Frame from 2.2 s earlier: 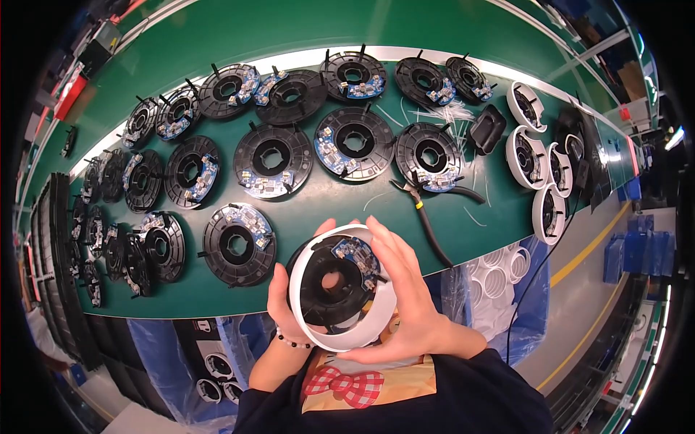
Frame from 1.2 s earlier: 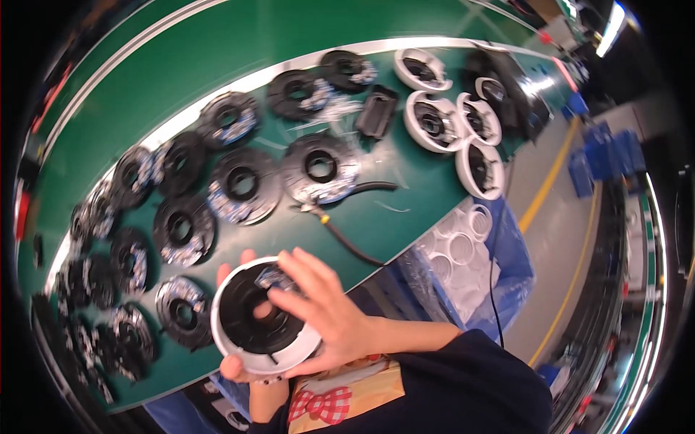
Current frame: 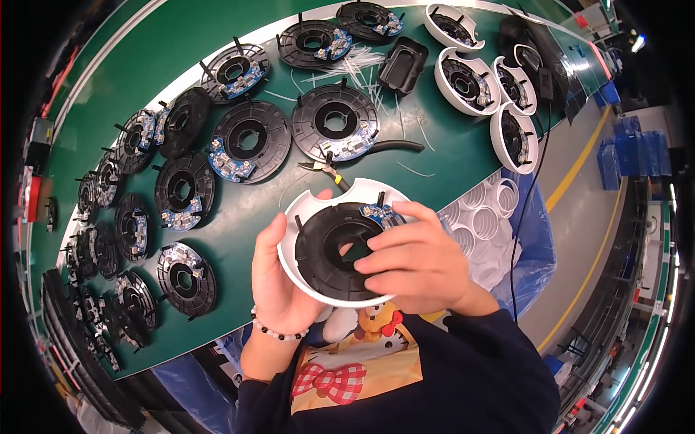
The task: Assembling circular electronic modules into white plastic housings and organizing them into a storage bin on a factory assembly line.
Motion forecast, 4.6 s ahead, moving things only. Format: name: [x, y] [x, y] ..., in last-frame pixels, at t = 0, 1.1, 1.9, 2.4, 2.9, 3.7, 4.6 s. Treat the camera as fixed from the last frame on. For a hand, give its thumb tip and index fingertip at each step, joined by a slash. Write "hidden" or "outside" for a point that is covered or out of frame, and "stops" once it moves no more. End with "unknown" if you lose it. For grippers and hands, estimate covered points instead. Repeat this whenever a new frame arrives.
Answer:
white ring housing: [345, 243] [476, 149] [463, 143] stops
black disc module with blue circuit board: [347, 250] [473, 150] [461, 144] stops
stack of white ring housings: hidden hidden [450, 242] [462, 247] [473, 261] [280, 224] [287, 241]
left hand: [278, 214]/[329, 194] [319, 234]/[340, 184] [243, 253]/[255, 210] [206, 277]/[211, 229] [184, 282]/[183, 230] [282, 293]/[211, 235] [277, 254]/[226, 199]
right hand: [377, 276]/[375, 281] [465, 185]/[473, 171] [434, 246]/[438, 243] [446, 247]/[451, 241] [494, 275]/[484, 226] [304, 244]/[335, 169] [300, 175]/[294, 159]

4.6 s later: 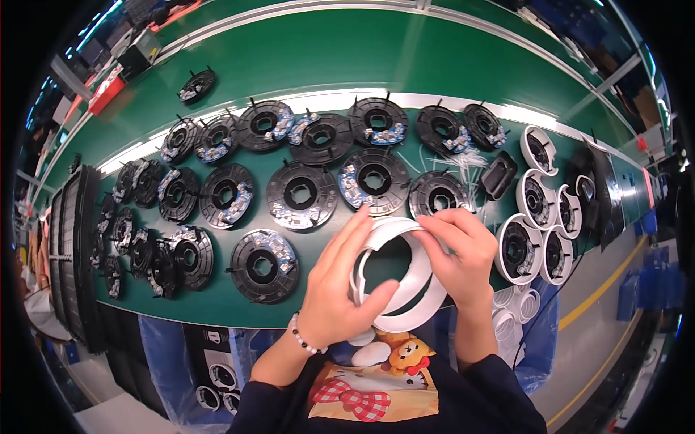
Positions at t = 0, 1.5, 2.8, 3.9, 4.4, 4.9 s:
white ring housing: hidden [388, 253] [495, 202] [307, 303] [302, 297] [302, 297]
black disc module with blue circuit board: [197, 86] [197, 86] [272, 63] [299, 283] [288, 294] [297, 296]
left hand: [386, 281]/[371, 225] [363, 294]/[334, 229] [265, 60]/[253, 47] [199, 286]/[280, 226] [229, 260]/[302, 214] [193, 307]/[283, 238]
right hand: [420, 233]/[427, 220] [375, 325]/[451, 191] [532, 193]/[545, 163] [309, 370]/[367, 236] [308, 363]/[320, 248] [325, 354]/[310, 253]

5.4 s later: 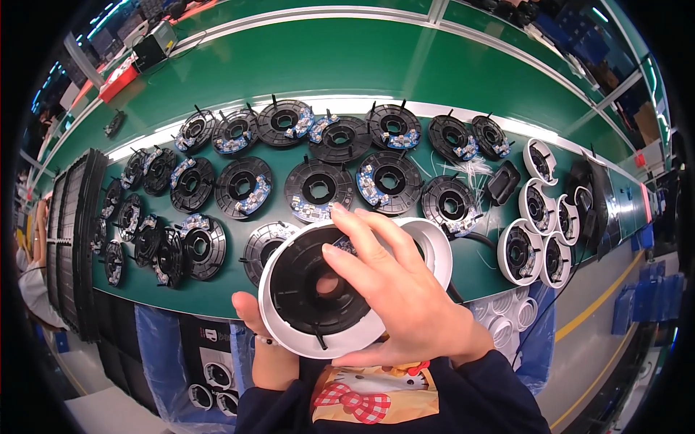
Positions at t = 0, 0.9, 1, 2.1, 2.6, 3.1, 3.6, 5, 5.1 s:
white ring housing: [324, 290] [313, 281] [307, 288] [396, 265] [497, 275] [480, 269] stops
black disc module with blue circuit board: [324, 284] [309, 272] [308, 282] [391, 266] [502, 274] [482, 269] stops
black disc module with blue circuit board: [319, 191] [319, 191] [319, 191] [319, 191] [319, 191] [319, 191] [319, 191] [293, 178] [296, 177]
left hand: [206, 299]/[302, 237] [203, 288]/[284, 215] [209, 277]/[283, 221] [312, 280]/[321, 202] [241, 278]/[291, 194] [249, 250]/[293, 191] [252, 249]/[272, 206] [279, 165]/[278, 160] [273, 169]/[273, 163]
right hand: [354, 349]/[329, 252] [323, 324]/[312, 317] [337, 350]/[328, 342] [414, 316]/[415, 309] [475, 318]/[479, 312] [464, 303]/[464, 294] [479, 315]/[475, 287] [359, 294]/[373, 297] [355, 295]/[372, 290]

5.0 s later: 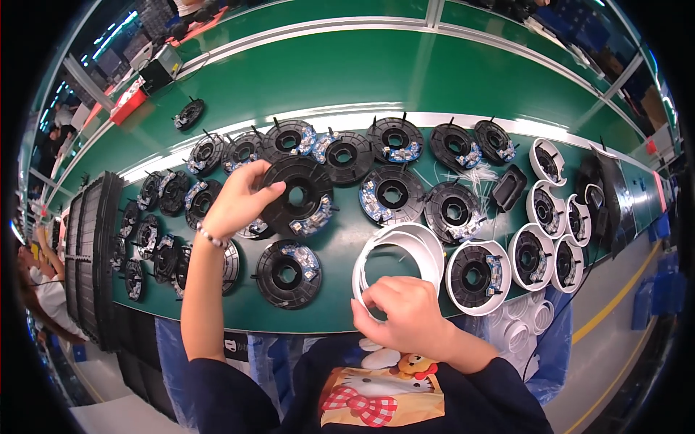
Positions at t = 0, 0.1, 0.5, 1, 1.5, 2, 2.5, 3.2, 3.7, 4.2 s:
white ring housing: [399, 271] [400, 271] [398, 272] [411, 260] [358, 279] [357, 271] [365, 279] [359, 278] [361, 283] [346, 278]
black disc module with blue circuit board: [296, 196] [298, 196] [300, 214] [319, 226] [345, 274] [352, 266] [354, 270] [358, 271] [363, 279] [347, 273]
left hand: [283, 184]/[282, 179] [276, 189]/[277, 184] [276, 215]/[277, 202] [302, 251]/[284, 220] [262, 255]/[326, 232] [279, 251]/[330, 222] [289, 253]/[333, 223] [272, 243]/[353, 210] [267, 259]/[351, 233] [277, 283]/[340, 222]
right hand: [361, 304]/[374, 307] [358, 305]/[373, 300] [387, 331]/[380, 241] [382, 334]/[460, 201] [336, 344]/[394, 217] [359, 339]/[404, 206] [373, 342]/[401, 210] [365, 335]/[383, 238] [378, 334]/[371, 236] [354, 325]/[367, 243]

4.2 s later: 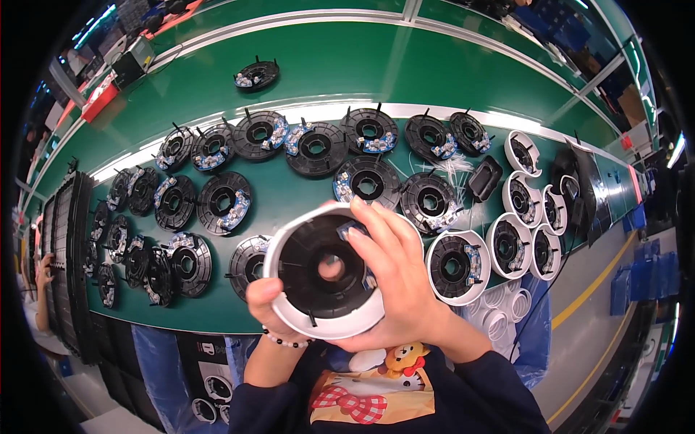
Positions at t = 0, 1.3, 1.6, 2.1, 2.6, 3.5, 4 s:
white ring housing: [329, 272] [339, 298] [334, 287] [331, 296] [421, 269] [514, 248] [480, 294]
black disc module with blue circuit board: [330, 267] [344, 321] [338, 308] [334, 322] [418, 265] [531, 249] [485, 294]
black disc module with blue circuit board: [256, 76] [256, 76] [256, 76] [256, 76] [256, 76] [359, 52] [285, 190]
left hand: [256, 280]/[320, 214] [359, 347]/[303, 270] [341, 341]/[287, 255] [325, 360]/[275, 267] [398, 368]/[425, 325] [362, 76]/[362, 67] [272, 228]/[280, 197]
right hand: [339, 322]/[352, 234] [357, 316]/[363, 274] [350, 312]/[354, 263] [357, 325]/[360, 267] [450, 267]/[429, 210] [519, 269]/[527, 252] [506, 278]/[491, 225]

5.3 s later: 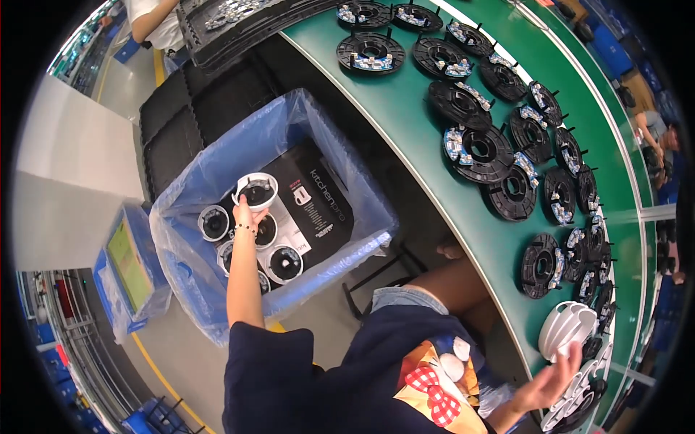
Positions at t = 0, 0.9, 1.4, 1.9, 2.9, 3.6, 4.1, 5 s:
white ring housing: [567, 390] [567, 390] [567, 390] [567, 390] [561, 386] [552, 407] [568, 427] [606, 428]
black disc module with blue circuit board: [566, 390] [566, 390] [566, 390] [566, 390] [560, 385] [552, 408] [567, 419] hidden
white ring housing: [558, 371] [558, 371] [558, 371] [558, 371] [559, 369] [554, 376] [448, 305] [273, 181]
black disc module with blue circuit board: [558, 371] [558, 371] [558, 371] [558, 371] [558, 369] [554, 374] [452, 300] [273, 182]
white ring housing: [256, 191] [227, 208] hidden hidden hidden hidden [243, 202] [243, 202]
black disc module with blue circuit board: [256, 192] [227, 208] hidden hidden hidden hidden [243, 202] [243, 202]
left hand: [243, 193]/[251, 194] [225, 216]/[223, 214] [261, 165]/[255, 156] [304, 162]/[305, 152] [553, 375]/[545, 370] [546, 386]/[536, 381] [395, 321]/[406, 302] [270, 191]/[275, 188]
right hand: [552, 369]/[564, 353] [575, 376]/[585, 371] [568, 372]/[577, 372] [540, 409]/[544, 408] [550, 401]/[547, 394] [533, 427]/[539, 415] outside/[562, 418] [584, 431]/outside

